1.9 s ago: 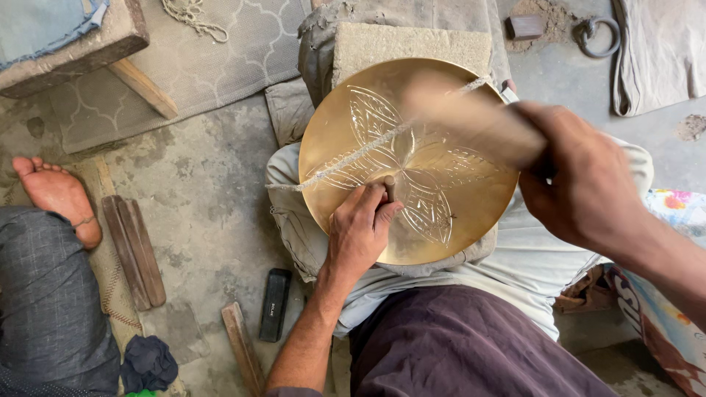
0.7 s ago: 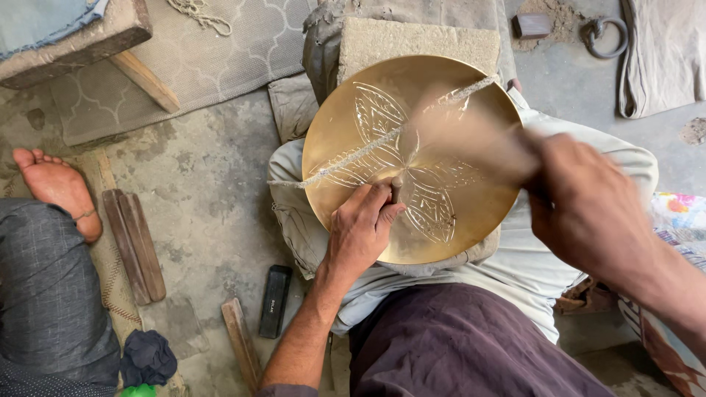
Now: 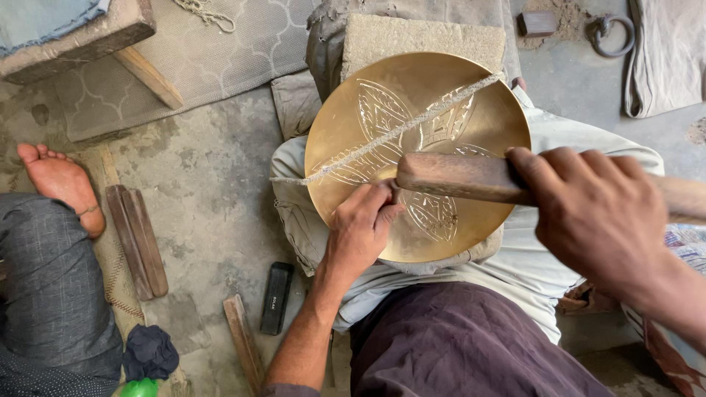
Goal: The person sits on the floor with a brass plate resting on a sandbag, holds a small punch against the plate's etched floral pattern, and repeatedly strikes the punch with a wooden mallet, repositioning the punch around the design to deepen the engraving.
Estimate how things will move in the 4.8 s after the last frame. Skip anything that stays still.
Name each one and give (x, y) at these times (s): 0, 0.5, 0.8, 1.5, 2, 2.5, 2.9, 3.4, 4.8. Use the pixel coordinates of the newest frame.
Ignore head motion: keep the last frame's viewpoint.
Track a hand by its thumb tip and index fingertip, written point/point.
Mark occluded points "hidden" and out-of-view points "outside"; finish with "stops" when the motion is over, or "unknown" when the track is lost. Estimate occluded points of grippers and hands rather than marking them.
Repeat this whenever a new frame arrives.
wooden mallet stick: (552, 185) (538, 150) (490, 132) (493, 130) (504, 141) (537, 163) (538, 166) (514, 164) (532, 161)
small metal punch: (395, 192) (375, 191) (376, 189) (380, 191) (384, 193) (387, 199) (390, 198) (392, 193) (365, 198)
left hand: (402, 202)/(391, 188) (398, 201)/(380, 199) (398, 202)/(379, 200) (399, 203)/(381, 196) (398, 205)/(381, 193) (400, 207)/(384, 194) (400, 206)/(387, 191) (401, 208)/(389, 189) (385, 206)/(372, 195)
right hand: (545, 187)/(526, 152) (543, 158)/(491, 114) (493, 160)/(466, 99) (507, 152)/(477, 90) (510, 160)/(487, 111) (528, 172)/(491, 121) (534, 169)/(500, 122) (529, 178)/(508, 130) (547, 180)/(531, 127)

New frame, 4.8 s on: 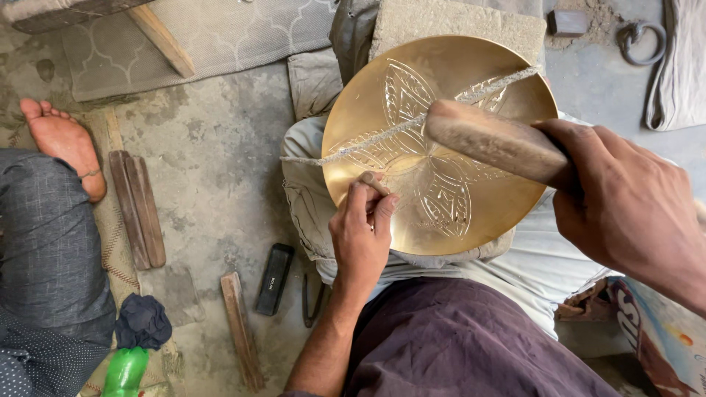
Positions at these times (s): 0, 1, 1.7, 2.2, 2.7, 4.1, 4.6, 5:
wooden mallet stick: (552, 163) (540, 111) (481, 118) (481, 111) (481, 124) (507, 149) (547, 159) (528, 155)
small metal punch: (376, 185) (375, 192) (375, 187) (375, 187) (379, 187) (386, 185) stops
right hand: (565, 184)/(555, 127) (488, 119)/(454, 89) (494, 139)/(469, 91) (500, 130)/(484, 76) (505, 141)/(483, 86) (516, 161)/(495, 121) (528, 158)/(506, 117) (520, 167)/(505, 124)

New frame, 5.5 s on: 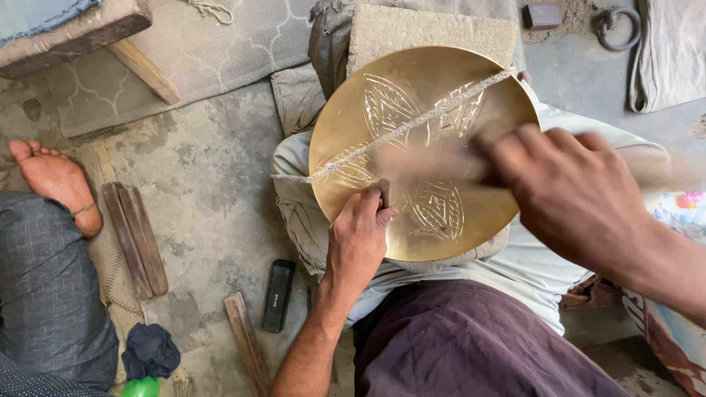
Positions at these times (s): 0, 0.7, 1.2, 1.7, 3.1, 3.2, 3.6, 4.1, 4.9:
wooden mallet stick: (529, 165) (526, 134) (507, 153) (524, 182) (603, 212) (601, 211) (599, 207) (600, 201) (423, 140)
small metal punch: (385, 192) (387, 192) (390, 193) (391, 196) (311, 226) (319, 223) (323, 222) (324, 209) (351, 210)
left hand: (398, 210)/(380, 195) (397, 210)/(384, 190) (396, 212)/(386, 190) (397, 213)/(387, 189) (327, 225)/(313, 213) (332, 222)/(321, 212) (339, 224)/(309, 201) (337, 200)/(323, 202) (368, 202)/(357, 202)
right hand: (518, 166)/(503, 118) (524, 174)/(519, 118) (522, 183)/(509, 141) (517, 188)/(508, 142) (578, 206)/(594, 202) (576, 205)/(593, 200) (573, 201)/(588, 197) (573, 203)/(588, 199) (433, 146)/(387, 108)

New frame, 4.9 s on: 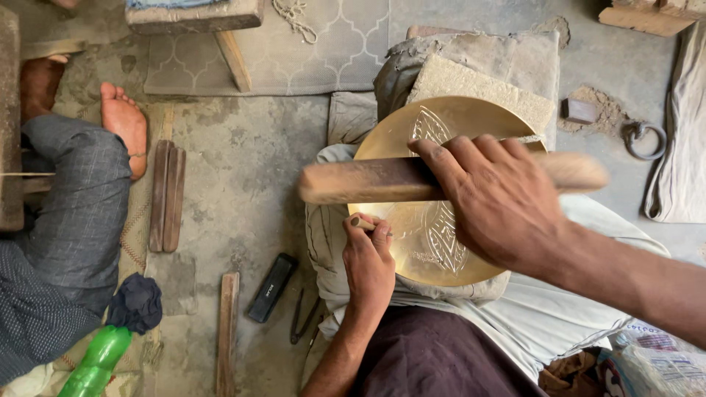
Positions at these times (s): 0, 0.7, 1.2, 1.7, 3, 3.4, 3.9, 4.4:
wooden mallet stick: (452, 178) (497, 161) (473, 169) (433, 179) (486, 170) (492, 172) (470, 192) (518, 200)
left hand: (386, 222)/(376, 220) (388, 227)/(378, 232) (386, 228)/(379, 235) (385, 228)/(377, 227) (388, 230)/(380, 240) (388, 230)/(379, 234) (387, 232)/(379, 235) (379, 231)/(369, 227)
right hand: (459, 185)/(429, 142) (452, 179)/(411, 149) (452, 183)/(417, 158) (449, 186)/(417, 149) (459, 183)/(420, 159) (455, 182)/(431, 157) (462, 194)/(433, 162) (484, 209)/(449, 172)

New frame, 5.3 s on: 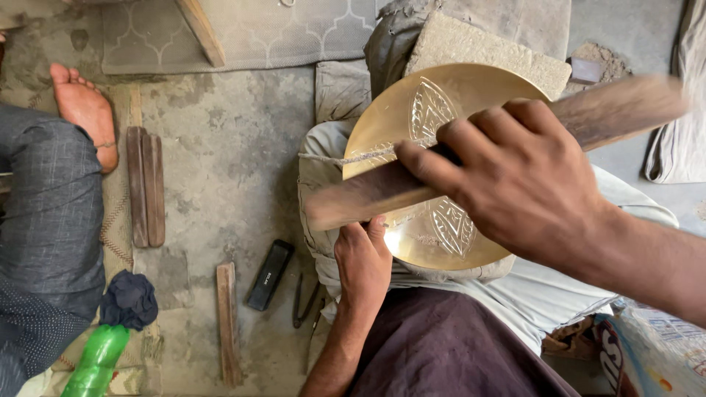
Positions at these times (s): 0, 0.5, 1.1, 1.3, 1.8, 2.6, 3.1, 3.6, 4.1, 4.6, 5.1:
wooden mallet stick: (496, 152) (452, 161) (513, 143) (514, 146) (485, 156) (466, 170) (517, 160) (499, 178) (485, 188) (641, 241) (555, 260)
small metal punch: (365, 217) (365, 214) (368, 217) (367, 216) (364, 216) (360, 216) (360, 218) (361, 219) (361, 221) (294, 218) (339, 199)
left hand: (382, 216)/(367, 219) (385, 212)/(371, 213) (385, 213)/(368, 210) (384, 210)/(370, 213) (381, 213)/(369, 215) (378, 215)/(367, 211) (377, 215)/(365, 213) (375, 218)/(361, 211) (375, 218)/(361, 211) (309, 215)/(301, 211) (355, 203)/(345, 209)
right hand: (458, 169)/(413, 145) (462, 163)/(419, 125) (467, 161)/(423, 138) (463, 165)/(417, 136) (453, 169)/(422, 136) (462, 180)/(419, 147) (465, 170)/(420, 142) (477, 189)/(429, 151) (484, 192)/(438, 156) (600, 252)/(632, 243) (538, 250)/(538, 246)

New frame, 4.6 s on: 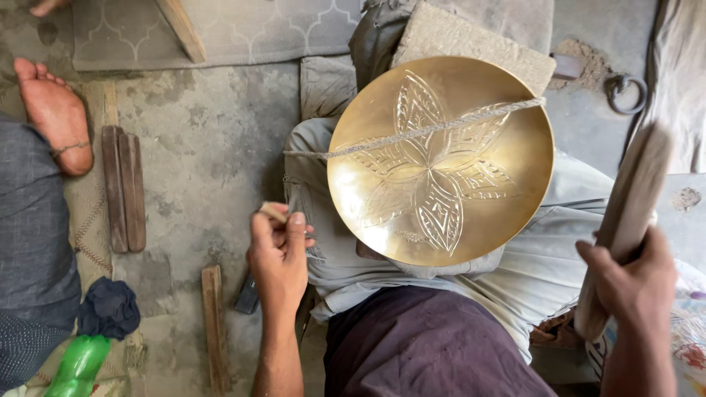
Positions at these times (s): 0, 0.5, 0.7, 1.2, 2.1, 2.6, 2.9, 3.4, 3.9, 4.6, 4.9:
wooden mallet stick: (623, 232) (542, 252) (519, 204) (526, 213) (488, 130) (533, 112) (503, 119) (545, 127) (538, 150) (552, 167) (538, 166)
small metal punch: (281, 217) (327, 197) (351, 227) (336, 214) (379, 182) (379, 187) (378, 187) (378, 189) (380, 191) (382, 196) (372, 207)
engraved brass plate: (440, 161) (431, 161) (426, 159) (424, 158) (436, 163) stops
left hand: (297, 214)/(289, 210) (344, 201)/(333, 207) (371, 229)/(362, 237) (351, 218)/(340, 213) (397, 191)/(384, 182) (398, 191)/(387, 188) (398, 192)/(387, 190) (398, 193)/(386, 192) (398, 194)/(387, 195) (396, 196)/(387, 191) (391, 205)/(378, 201)
right hand: (585, 244)/(615, 234) (525, 243)/(525, 240) (488, 208)/(518, 187) (493, 219)/(521, 200) (493, 151)/(501, 97) (477, 121)/(462, 96) (479, 127)/(464, 83) (493, 139)/(460, 112) (491, 153)/(463, 124) (502, 173)/(473, 132) (521, 165)/(496, 127)

